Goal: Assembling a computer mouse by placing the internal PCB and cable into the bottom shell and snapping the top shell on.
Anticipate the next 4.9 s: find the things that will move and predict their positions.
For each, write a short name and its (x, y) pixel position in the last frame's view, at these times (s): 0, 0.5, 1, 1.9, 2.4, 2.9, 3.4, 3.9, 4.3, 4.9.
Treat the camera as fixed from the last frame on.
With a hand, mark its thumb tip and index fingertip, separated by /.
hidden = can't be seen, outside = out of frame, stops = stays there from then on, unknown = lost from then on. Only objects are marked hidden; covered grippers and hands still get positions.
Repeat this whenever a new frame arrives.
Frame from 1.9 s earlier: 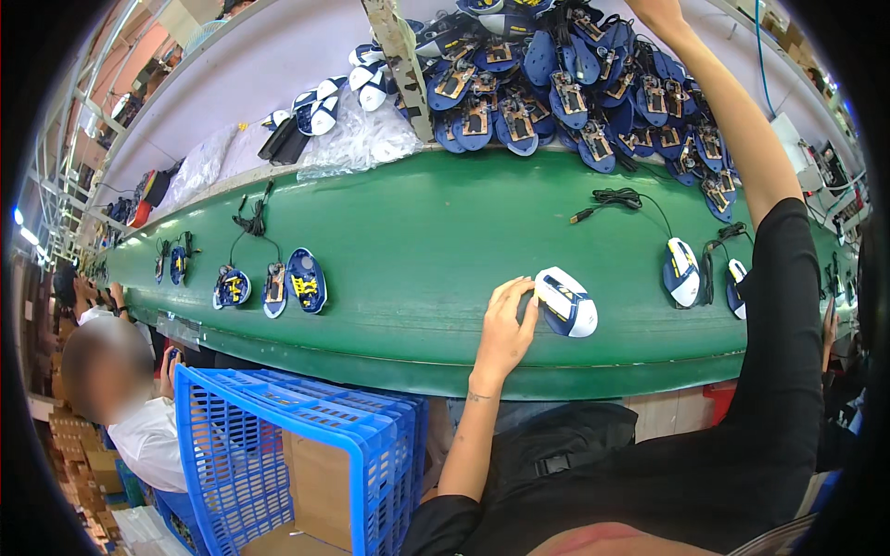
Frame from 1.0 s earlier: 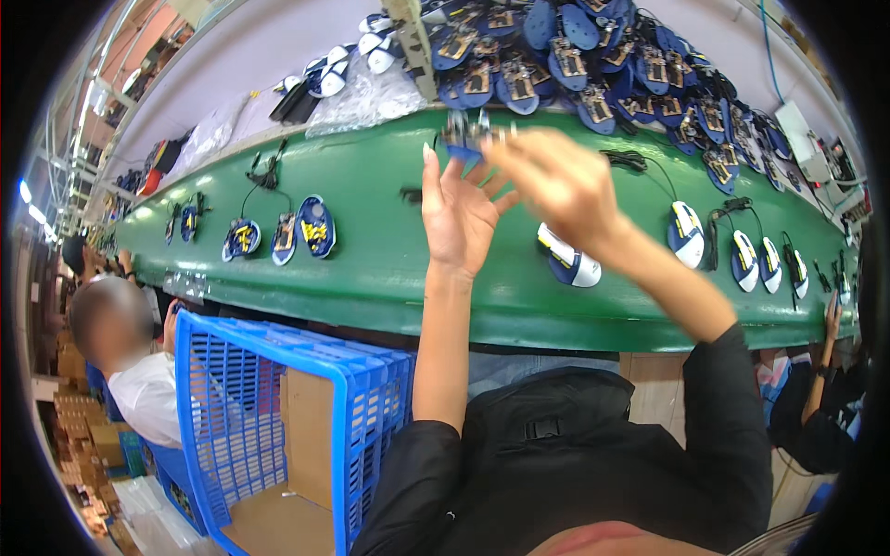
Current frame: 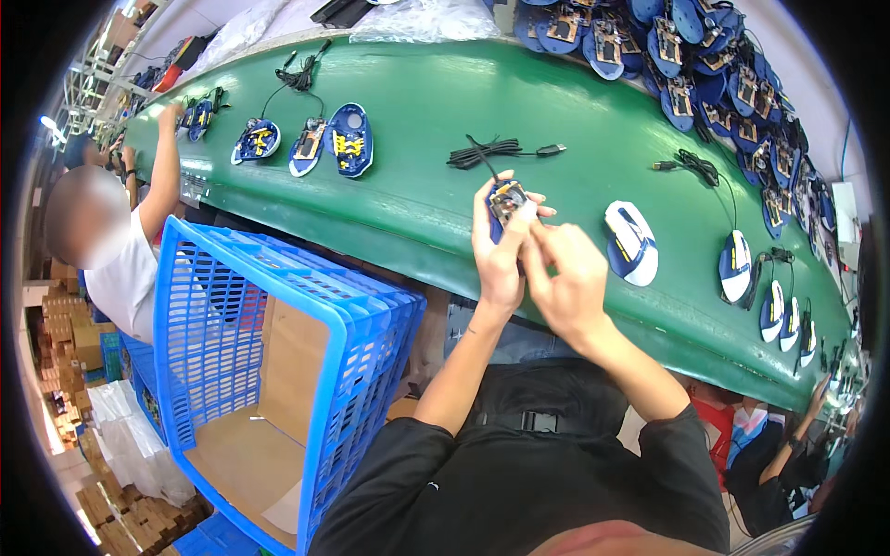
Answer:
blue mouse base with circuit board and cable: (509, 208) (504, 221) (512, 224) (527, 224) (520, 221) (527, 213) (539, 220) (544, 213) (546, 217) (513, 248)
clear curved plastic strip: hidden hidden hidden (555, 268) (552, 261) (549, 258) (553, 269) (549, 261) (548, 265) (507, 294)
left hand: (522, 204)/(512, 173) (508, 203)/(507, 184) (514, 207)/(517, 192) (548, 259)/(489, 174) (550, 260)/(486, 177) (540, 245)/(489, 185) (545, 260)/(508, 191) (543, 249)/(538, 229) (536, 246)/(540, 235) (475, 195)/(536, 196)
right hand: (528, 243)/(532, 231) (435, 24)/(438, 19) (439, 1)/outside (568, 242)/(570, 232) (560, 243)/(561, 237) (563, 240)/(560, 233) (560, 251)/(561, 245) (564, 247)/(564, 237) (563, 257)/(564, 244) (530, 292)/(535, 261)

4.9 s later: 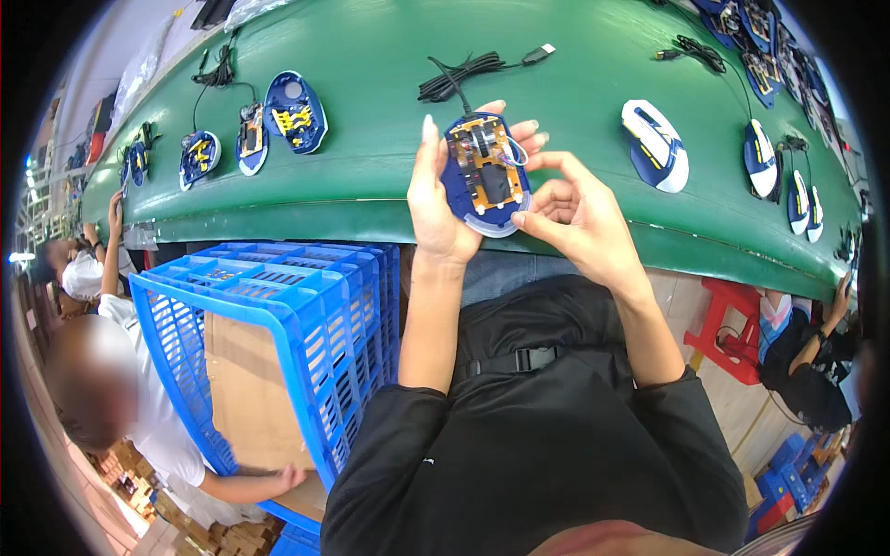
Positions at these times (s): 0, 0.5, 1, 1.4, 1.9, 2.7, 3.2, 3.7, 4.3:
white and blue mouse top shell: (654, 145) (654, 145) (654, 145) (654, 145) (495, 155) (431, 170) (479, 147) (686, 149) (686, 149)
blue mouse base with circuit board and cable: (485, 172) (479, 181) (464, 184) (461, 178) (457, 182) (434, 201) hidden hidden hidden
blue mouse base with circuit board and cable: (252, 139) (252, 139) (252, 139) (252, 139) (252, 139) (252, 139) (252, 139) (250, 138) (337, 164)
white and blue mouse top shell: (295, 113) (295, 113) (295, 113) (295, 113) (295, 113) (295, 113) (295, 113) (295, 113) (404, 45)
left hand: (420, 123)/(498, 103) (416, 134)/(483, 116) (408, 141)/(465, 122) (472, 158)/(456, 129) (418, 141)/(461, 122) (414, 146)/(452, 107) (464, 140)/(463, 113) (257, 145)/(228, 153) (323, 144)/(318, 142)
right hand: (520, 220)/(517, 181) (520, 166)/(519, 150) (501, 186)/(507, 175) (548, 173)/(542, 140) (483, 184)/(496, 128) (480, 218)/(518, 142) (516, 202)/(544, 149) (590, 84)/(593, 50) (444, 89)/(423, 55)

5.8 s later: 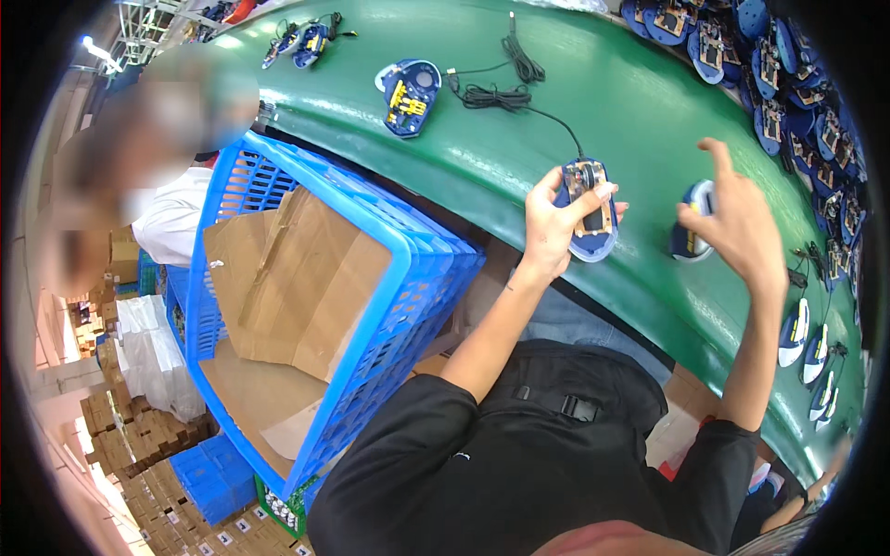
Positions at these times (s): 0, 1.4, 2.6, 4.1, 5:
blue mouse base with circuit board and cable: (588, 208) hidden (641, 252) hidden hidden
white and blue mouse top shell: (695, 222) (591, 206) (661, 221) (763, 307) (768, 288)
left hand: (604, 186)/(595, 174) (584, 193)/(600, 168) (658, 220)/(653, 192) (645, 231)/(645, 186) (753, 214)/(755, 204)
right hand: (695, 202)/(707, 151) (601, 244)/(629, 188) (650, 246)/(661, 227) (730, 316)/(776, 307) (734, 296)/(768, 279)

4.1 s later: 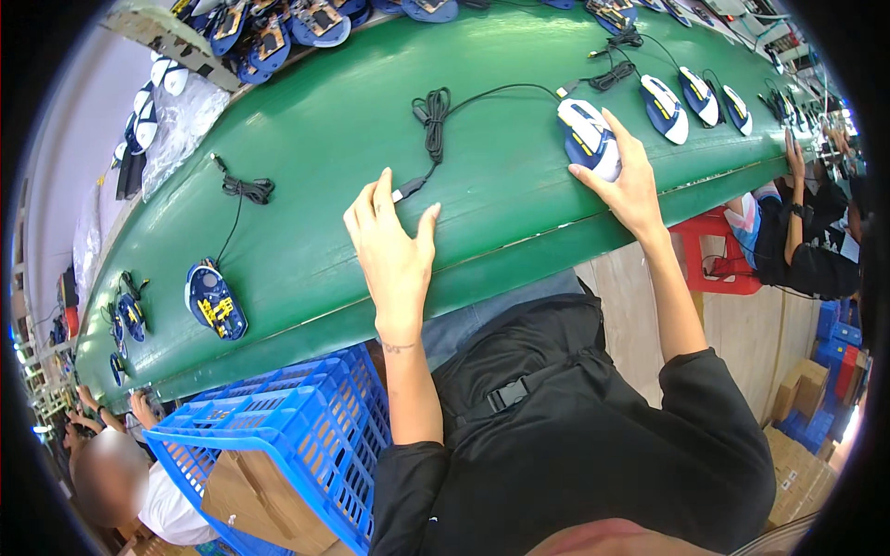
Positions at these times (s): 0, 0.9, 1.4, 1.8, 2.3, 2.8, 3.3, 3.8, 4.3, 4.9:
white and blue mouse top shell: (588, 139) (569, 123) (676, 100) stops
left hand: (429, 206)/(390, 176) (508, 71)/(501, 61) (397, 251)/(394, 238) (407, 247)/(405, 236) (405, 249)/(405, 238) (404, 250)/(406, 239) (407, 249)/(409, 238) (404, 250)/(404, 240) (405, 254)/(407, 242) outside
right hand: (577, 168)/(609, 111) (563, 149)/(576, 102) outside outside unknown

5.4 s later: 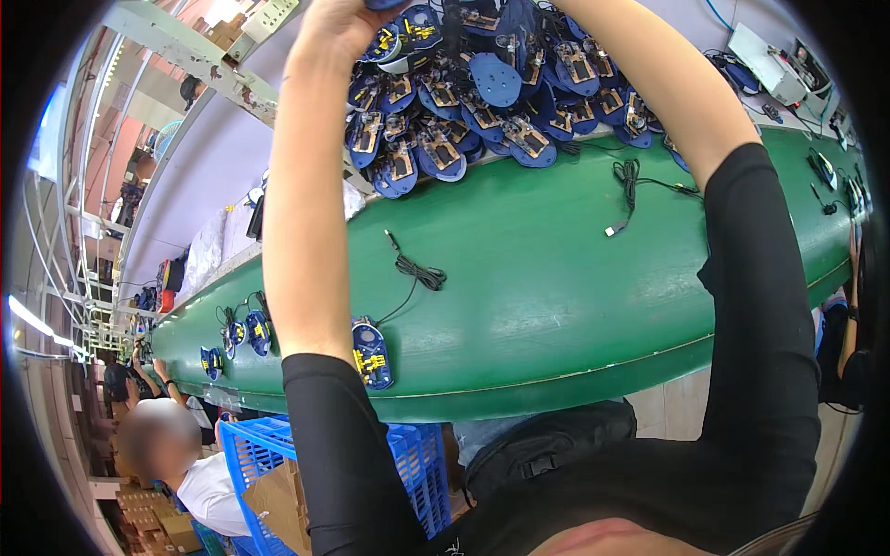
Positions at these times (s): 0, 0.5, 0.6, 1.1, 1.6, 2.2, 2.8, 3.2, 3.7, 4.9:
blue mouse base with circuit board and cable: (385, 4) (383, 234) (387, 331) (504, 381) (468, 403) (489, 396) (492, 400) (492, 402) (486, 400) (436, 394)
blue mouse base with cable: (494, 78) (506, 77) (491, 110) hidden hidden hidden hidden hidden hidden hidden
left hand: outside (358, 184)/(384, 152) (430, 279)/(427, 260) (548, 387)/(512, 348) (530, 366)/(533, 324) (496, 345)/(533, 342) (495, 366)/(528, 365) (495, 369)/(524, 370) (481, 361)/(513, 370) (495, 361)/(487, 353)
right hand: outside (491, 30)/(527, 23) (507, 83)/(536, 76) (538, 343)/(533, 317) (489, 270)/(490, 278) (521, 317)/(523, 310) (514, 347)/(520, 341) (518, 351)/(522, 342) (503, 354)/(507, 340) (419, 274)/(420, 263)

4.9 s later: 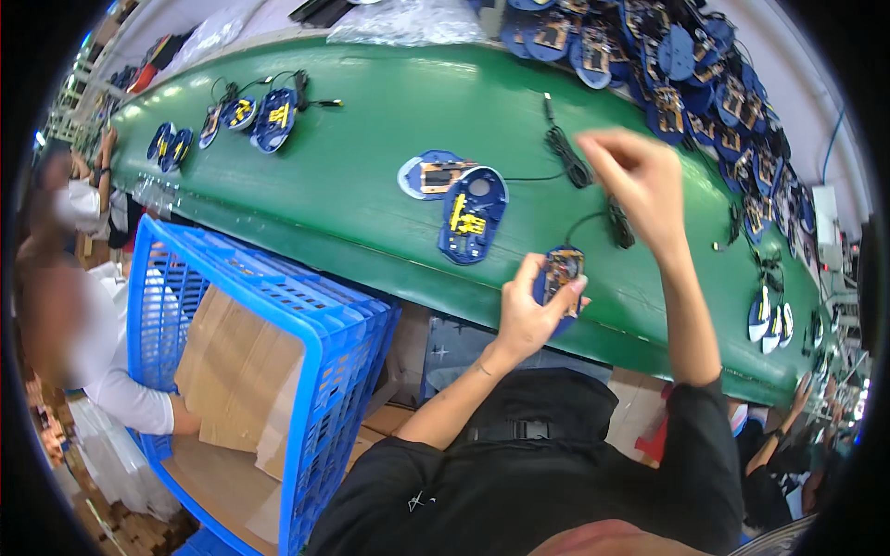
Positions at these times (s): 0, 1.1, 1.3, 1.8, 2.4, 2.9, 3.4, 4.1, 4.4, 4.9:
blue mouse base with circuit board and cable: (559, 285) (572, 274) (561, 269) (561, 270) (563, 241) (555, 240) (550, 244) (557, 253) (561, 262) (546, 269)
clear curved plastic strip: hidden hidden hidden (641, 314) (603, 272) (587, 268) (575, 287) (570, 299) (568, 311) (535, 317)
left hand: (578, 281)/(566, 268) (590, 280)/(573, 260) (582, 272)/(568, 256) (581, 269)/(571, 249) (557, 242)/(552, 212) (573, 283)/(523, 195) (563, 282)/(514, 197) (562, 290)/(529, 199) (562, 297)/(537, 203) (527, 221)/(562, 215)
right hand: (583, 146)/(577, 137) (424, 2)/(438, 6) (501, 57)/(511, 50) (661, 307)/(667, 293) (613, 278)/(606, 274) (585, 279)/(586, 273) (588, 274)/(584, 268) (586, 279)/(580, 278) (586, 293)/(581, 296) (573, 295)/(583, 272)

